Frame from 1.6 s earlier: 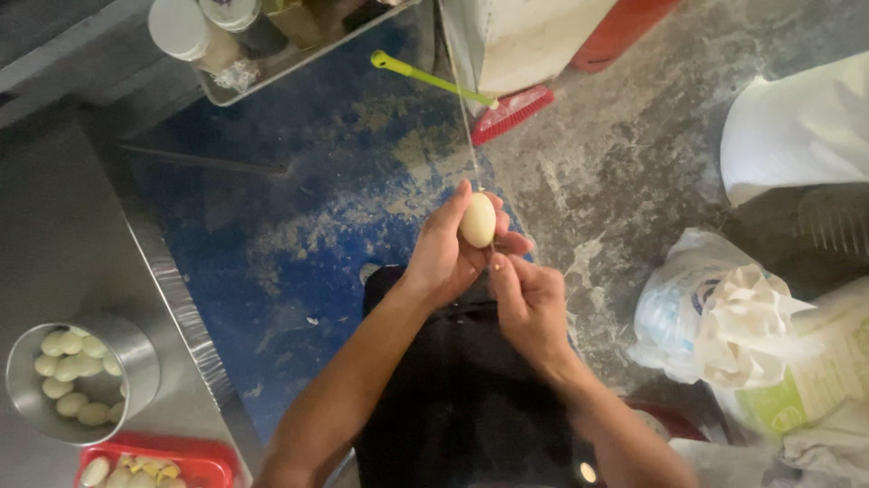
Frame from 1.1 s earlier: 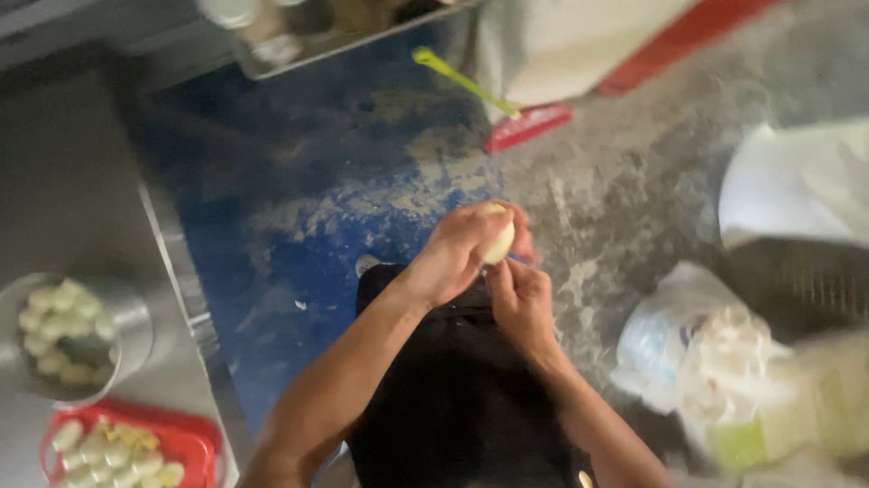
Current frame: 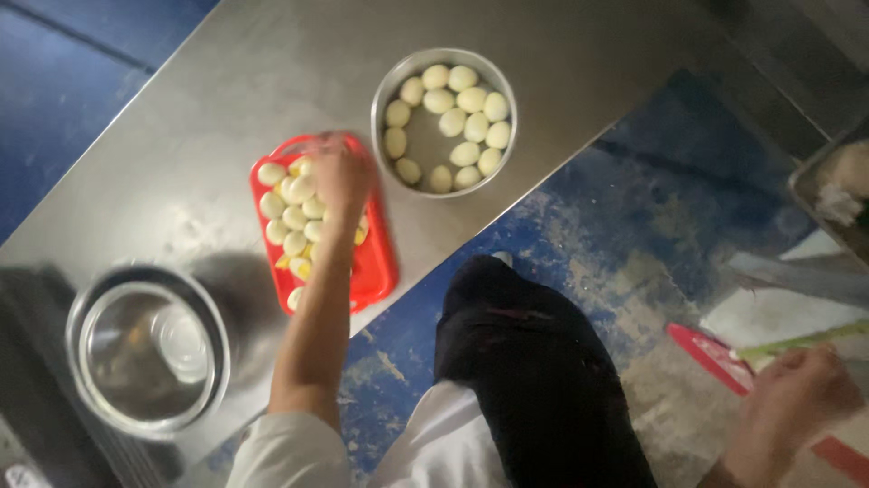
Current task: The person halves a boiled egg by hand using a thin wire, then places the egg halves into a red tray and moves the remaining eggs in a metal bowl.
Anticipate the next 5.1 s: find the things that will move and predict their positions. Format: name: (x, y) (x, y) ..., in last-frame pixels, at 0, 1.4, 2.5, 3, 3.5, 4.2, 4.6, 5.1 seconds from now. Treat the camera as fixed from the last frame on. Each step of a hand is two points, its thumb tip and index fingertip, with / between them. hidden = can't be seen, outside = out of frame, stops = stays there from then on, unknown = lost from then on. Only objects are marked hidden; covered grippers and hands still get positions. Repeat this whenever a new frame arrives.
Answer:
peeled boiled egg: (441, 179) outside outside (814, 428) (460, 218) hidden hidden hidden
peeled boiled egg: (407, 171) (407, 171) (407, 171) (407, 171) (407, 171) hidden hidden (859, 407)
left hand: (359, 156)/(352, 149) outside outside (864, 446)/outside (475, 226)/(475, 214) (435, 199)/(436, 188) (452, 163)/(453, 157) (820, 361)/(827, 373)
right hand: (809, 362)/(796, 373) outside outside (788, 464)/(759, 453) (784, 391)/(779, 407) (819, 389)/(787, 411) (795, 419)/(757, 430) (769, 476)/(728, 469)

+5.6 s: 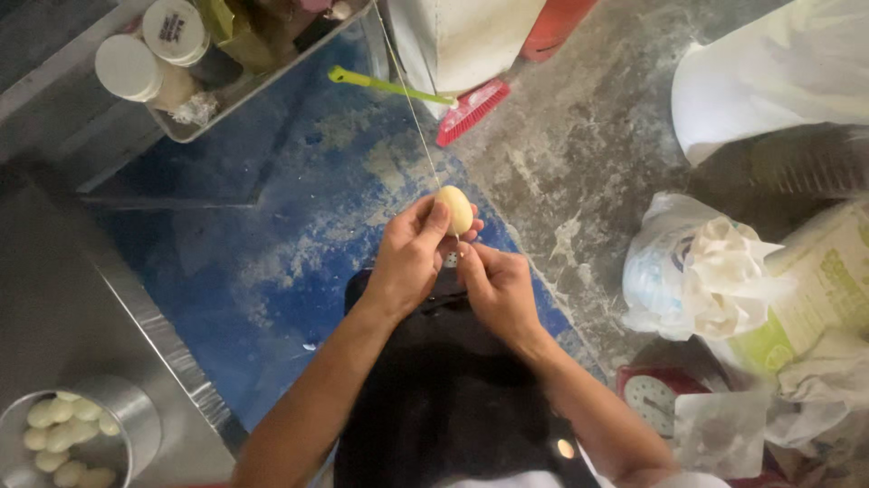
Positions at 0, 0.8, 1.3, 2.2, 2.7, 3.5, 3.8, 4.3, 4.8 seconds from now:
thin cutting wire: (424, 142) (443, 189) hidden hidden hidden hidden hidden hidden (436, 159)
peeled boiled egg: (452, 210) (411, 224) (437, 242) (254, 349) hidden hidden hidden hidden hidden
peeled boiled egg: (98, 479) (98, 479) (98, 479) (98, 479) (98, 479) (153, 362) (176, 311) (459, 222) (458, 209)
left hand: (441, 200)/(464, 196) (415, 181)/(446, 186) (453, 168)/(474, 176) (337, 262)/(365, 245) outside (154, 417)/(137, 422) (172, 327)/(172, 313) (439, 204)/(461, 194) (437, 192)/(457, 182)
right hand: (465, 247)/(468, 276) (468, 250)/(474, 283) (466, 234)/(466, 254) (420, 276)/(434, 283) (320, 254)/(335, 271) (391, 241)/(399, 251) (427, 253)/(437, 269) (481, 242)/(473, 256) (475, 237)/(485, 262)

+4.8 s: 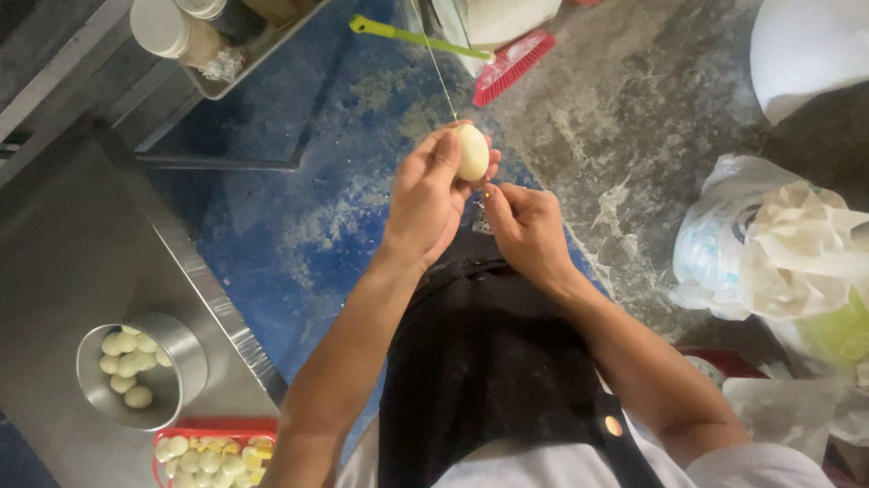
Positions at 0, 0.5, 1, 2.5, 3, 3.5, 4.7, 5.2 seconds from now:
thin cutting wire: (447, 95) (446, 104) hidden hidden hidden hidden (439, 141) hidden
peeled boiled egg: (470, 152) (451, 156) (430, 171) hidden hidden hidden hidden hidden
peeled boiled egg: (139, 396) (139, 396) (139, 396) hidden (253, 263) (450, 206) (441, 211) (351, 279)
left hand: (447, 134)/(471, 125) (428, 121)/(468, 134) (441, 147)/(467, 154) (172, 385)/(157, 395) (256, 282)/(264, 256) (447, 192)/(468, 174) (443, 185)/(464, 195) (382, 248)/(416, 212)
right hand: (489, 190)/(499, 220) (485, 195)/(489, 228) (465, 198)/(461, 221) (364, 229)/(378, 251) (449, 225)/(455, 252) (478, 238)/(475, 271) (469, 246)/(454, 259) (440, 262)/(450, 280)

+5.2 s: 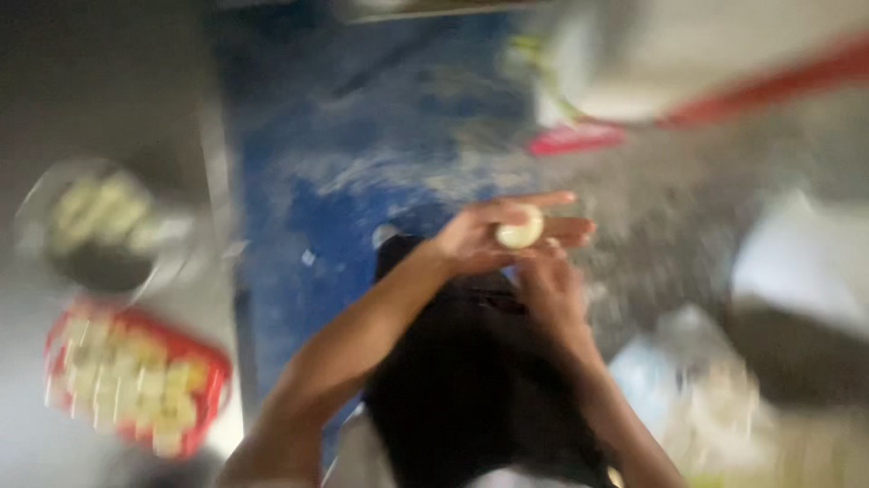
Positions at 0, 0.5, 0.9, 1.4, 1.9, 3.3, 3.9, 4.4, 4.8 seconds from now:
peeled boiled egg: (519, 226) (227, 355) hidden hidden hidden hidden hidden hidden hidden
peeled boiled egg: (100, 214) (100, 214) (100, 214) (245, 196) (409, 175) (706, 262) (637, 270) (229, 401) hidden
left hand: (524, 214)/(563, 200) (233, 340)/(237, 334) (175, 375)/(135, 384) (143, 218)/(123, 210) (412, 191)/(406, 168) (647, 216)/(664, 239) (607, 252)/(641, 253) (250, 377)/(238, 372) (253, 422)/(221, 429)
right hand: (533, 256)/(528, 275) (469, 207)/(480, 237) (469, 178)/(474, 209) (520, 214)/(518, 248) (556, 254)/(541, 280) (642, 293)/(619, 318) (586, 281)/(574, 306) (471, 236)/(488, 273) (479, 222)/(490, 253)

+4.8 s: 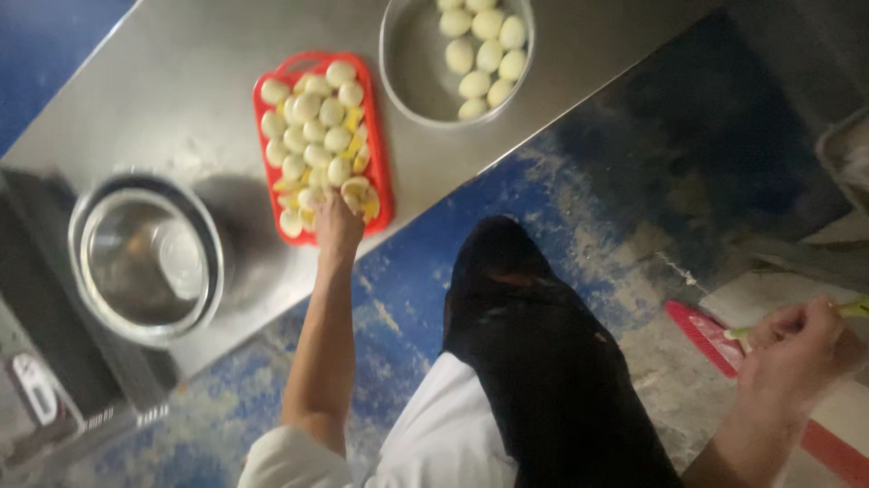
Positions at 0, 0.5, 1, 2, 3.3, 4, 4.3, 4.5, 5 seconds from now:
peeled boiled egg: (489, 56) (612, 149) (791, 285) outside (651, 269) (303, 107) hidden hidden hidden
peeled boiled egg: (460, 56) (460, 56) (460, 56) (460, 56) (460, 56) (460, 56) (547, 141) (609, 202) (780, 371)
left hand: (360, 201)/(333, 177) (473, 69)/(477, 46) (793, 271)/(800, 275) outside (667, 285)/(668, 275) (371, 81)/(359, 67) (459, 25)/(446, 14) (467, 10)/(457, 11) (781, 335)/(780, 347)
right hand: (815, 306)/(792, 335) (795, 361)/(776, 368) (784, 442)/(737, 439) (807, 470)/(758, 463) (708, 386)/(695, 398) (755, 312)/(724, 336) (745, 340)/(722, 349) (720, 371)/(689, 377) (731, 439)/(690, 433)

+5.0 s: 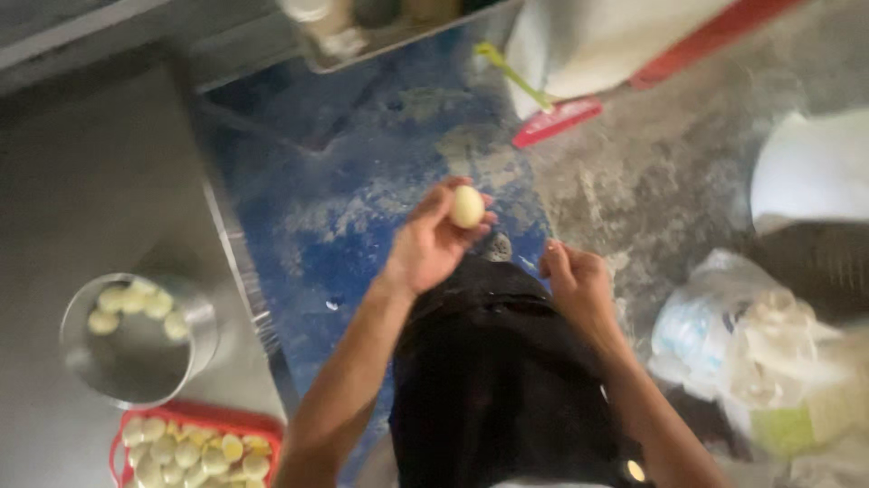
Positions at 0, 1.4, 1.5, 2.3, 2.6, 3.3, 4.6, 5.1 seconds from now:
thin cutting wire: hidden (564, 146) (561, 151) hidden hidden hidden (582, 140) (590, 148)
peeled boiled egg: (466, 206) (567, 205) (566, 204) (263, 367) hidden hidden hidden hidden
peeled boiled egg: (154, 377) (154, 377) (154, 377) (154, 377) (154, 377) hidden (620, 221) (610, 218)
left hand: (439, 190)/(461, 185) (568, 183)/(581, 201) (577, 190)/(582, 206) (277, 358)/(268, 350) (202, 467)/(187, 476) (211, 311)/(209, 311) (582, 191)/(599, 195) (586, 187)/(602, 203)
right hand: (553, 243)/(545, 271) (564, 246)/(544, 265) (555, 243)/(541, 264) (438, 216)/(448, 232) (419, 188)/(434, 206) (480, 223)/(485, 251) (590, 243)/(580, 273) (592, 249)/(576, 279)

